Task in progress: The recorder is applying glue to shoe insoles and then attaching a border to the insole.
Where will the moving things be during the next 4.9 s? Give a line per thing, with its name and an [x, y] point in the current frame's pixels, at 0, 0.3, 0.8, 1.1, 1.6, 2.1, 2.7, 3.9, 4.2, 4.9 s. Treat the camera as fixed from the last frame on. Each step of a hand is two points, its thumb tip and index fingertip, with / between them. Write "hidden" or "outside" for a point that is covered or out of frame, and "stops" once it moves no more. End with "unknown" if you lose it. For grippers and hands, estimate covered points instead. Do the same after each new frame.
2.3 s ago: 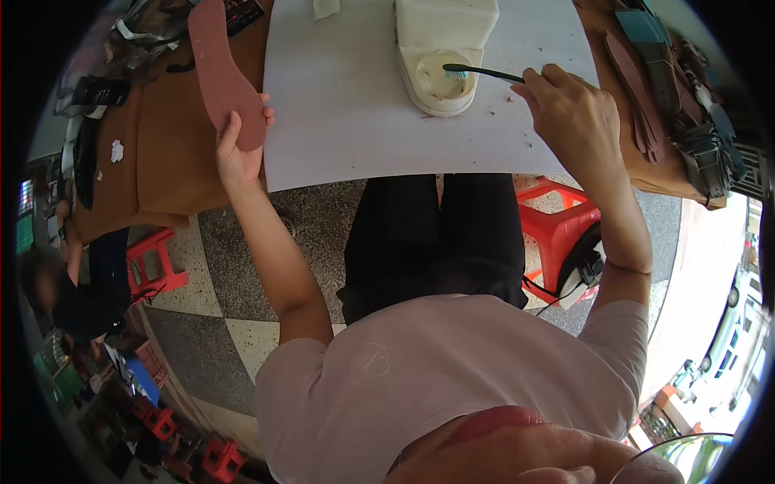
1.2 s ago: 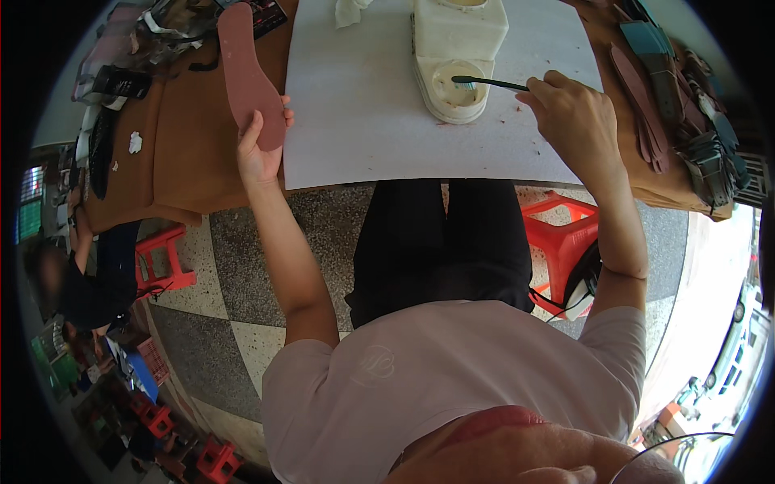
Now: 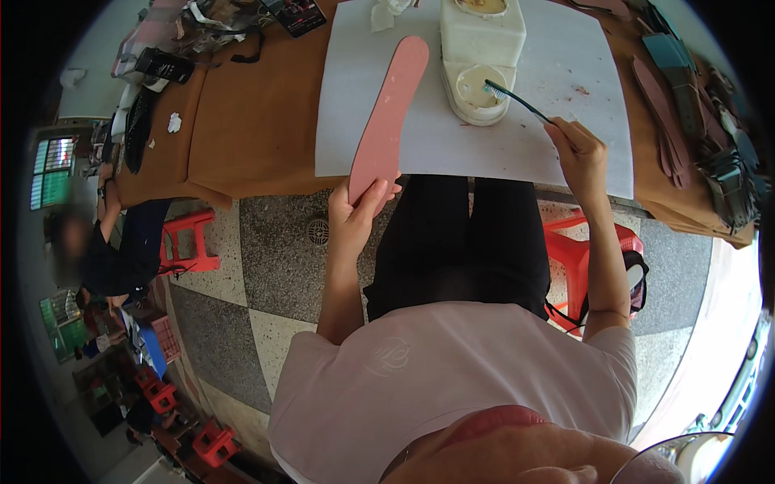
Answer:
pink shoe insole: [386, 122] [392, 121] [392, 124] [405, 112] [454, 83] [458, 86] [451, 99] [425, 124] [431, 127] [424, 131]
teal and white toothbrush: [530, 108] [528, 109] [528, 110] [528, 108] [535, 105] [514, 114] [515, 123] [539, 103] [544, 105] [536, 104]
left hand: [383, 178]/[389, 168] [387, 176]/[391, 164] [389, 179]/[392, 167] [386, 168]/[390, 160] [419, 126]/[420, 113] [422, 130]/[423, 117] [413, 143]/[416, 128] [390, 172]/[392, 158] [391, 175]/[394, 162] [389, 181]/[391, 170]
right hand: [551, 127]/[552, 121] [550, 130]/[551, 123] [548, 131]/[550, 124] [548, 127]/[549, 122] [555, 127]/[558, 120] [537, 132]/[542, 122] [535, 138]/[544, 126] [556, 127]/[562, 118] [559, 128]/[563, 119] [550, 128]/[551, 121]

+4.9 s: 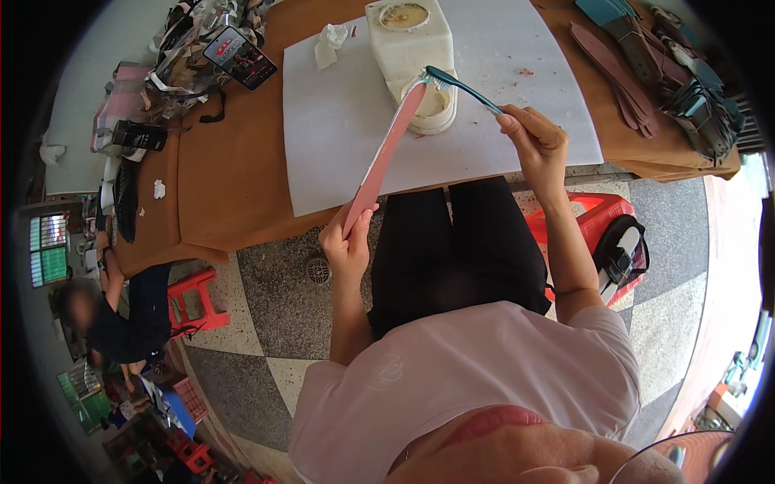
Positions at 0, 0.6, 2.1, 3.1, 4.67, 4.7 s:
pink shoe insole: [385, 154] [389, 157] [401, 152] [408, 168] [419, 191] [419, 191]
teal and white toothbrush: [482, 99] [475, 104] [468, 155] [498, 122] [508, 129] [508, 129]
left hand: [364, 209]/[363, 198] [373, 210]/[375, 198] [382, 202]/[404, 194] [380, 224]/[402, 215] [382, 248]/[405, 229] [382, 249]/[405, 229]
right hand: [500, 118]/[501, 111] [494, 121]/[488, 120] [482, 169]/[480, 158] [511, 141]/[514, 128] [518, 149]/[518, 137] [518, 148]/[518, 136]

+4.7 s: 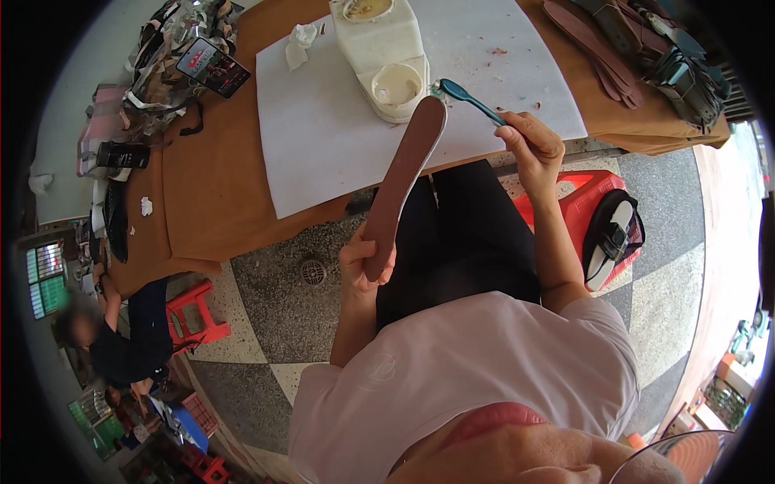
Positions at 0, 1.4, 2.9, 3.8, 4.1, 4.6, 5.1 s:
pink shoe insole: [401, 181] [402, 182] [357, 162] [357, 162] [360, 166] [354, 160] [311, 94]
teal and white toothbrush: [486, 110] hidden [460, 91] [458, 84] [463, 81] [464, 79] [468, 87]
left hand: [368, 243]/[390, 221] [369, 242]/[390, 221] [345, 225]/[363, 202] [345, 226]/[364, 201] [347, 231]/[368, 206] [354, 219]/[367, 200] [328, 150]/[328, 143]

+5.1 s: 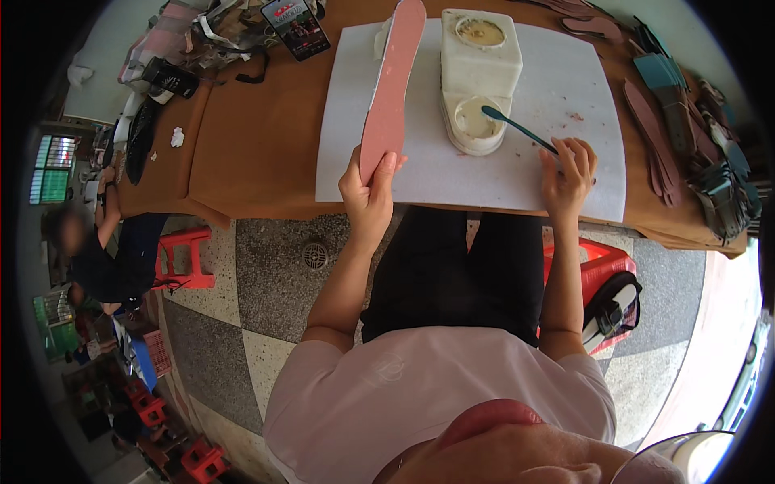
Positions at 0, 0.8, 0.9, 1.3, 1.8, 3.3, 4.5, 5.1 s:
pink shoe insole: [391, 91] outside [519, 1] [614, 18] [622, 40] [533, 58] [589, 107] [589, 107]
pale pink border strip: hidden hidden hidden hidden hidden [276, 27] [464, 166] [498, 182]
left hand: [389, 151]/[390, 144] [492, 55]/[495, 39] [514, 48]/[516, 35] outside outside unknown
right hand: [546, 153]/[555, 141] [546, 101]/[540, 73] [541, 79]/[529, 55] [612, 54]/[609, 44] [626, 69]/[619, 57] [550, 72]/[549, 74] [472, 186]/[466, 172] [499, 193]/[483, 191]

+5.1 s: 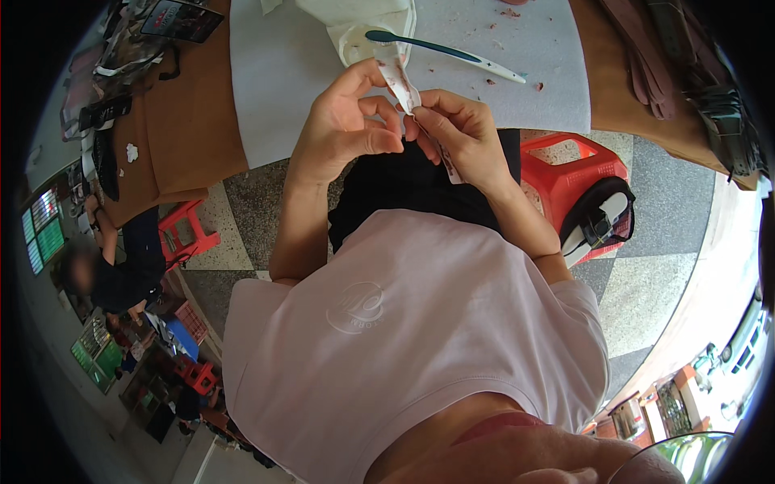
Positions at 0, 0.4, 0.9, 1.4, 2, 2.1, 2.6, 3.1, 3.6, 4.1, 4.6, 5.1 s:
pale pink border strip: [412, 104] [403, 113] [419, 103] [467, 95] [504, 117] [506, 118] [529, 122] [516, 115] [513, 110] [501, 128] [504, 129] [549, 109]
left hand: [399, 113]/[398, 65] [390, 89]/[399, 89] [428, 107]/[436, 106] [470, 134]/[466, 118] [491, 158]/[481, 162] [489, 158]/[481, 163] [472, 165]/[476, 169] [427, 190]/[433, 192] [422, 194]/[429, 197] [424, 163]/[431, 168] [425, 169]/[428, 175] [497, 119]/[505, 105]
right hand: [419, 114]/[402, 115] [421, 130]/[409, 133] [438, 127]/[431, 134] [469, 105]/[459, 109] [538, 82]/[531, 76] [548, 77]/[540, 75] [618, 94]/[615, 91] [575, 86]/[569, 81] [574, 71]/[564, 57] [583, 87]/[579, 71] [588, 73]/[590, 57] [565, 44]/[559, 40]

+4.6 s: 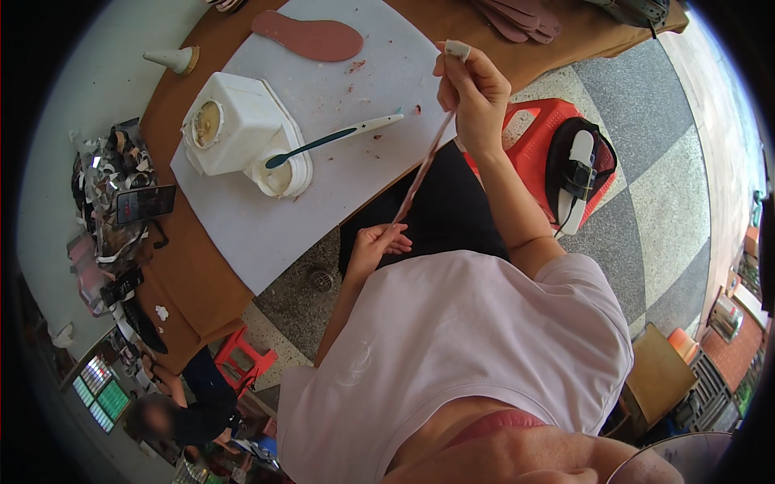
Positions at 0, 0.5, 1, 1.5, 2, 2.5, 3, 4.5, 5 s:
pink shoe insole: [309, 36] [309, 36] [309, 36] [305, 33] [311, 23] [299, 36] [413, 168] [381, 257] [382, 256]
pale pink border strip: [430, 157] [458, 112] [451, 95] [434, 88] [437, 87] [445, 79] [450, 49] [379, 228] [379, 228]
left hand: [397, 226]/[405, 228] [407, 161]/[409, 142] [304, 48]/[301, 60] [310, 38]/[303, 43] [323, 23]/[321, 20] [323, 67]/[322, 51] [390, 197]/[396, 188] [358, 266]/[367, 235] [359, 265]/[366, 236]
right hand: [453, 60]/[441, 46] [429, 46]/[425, 45] [407, 37]/[406, 37] [362, 27]/[362, 29] [367, 28]/[365, 30] outside/[397, 6] outside [384, 219]/[379, 222] [385, 222]/[380, 224]

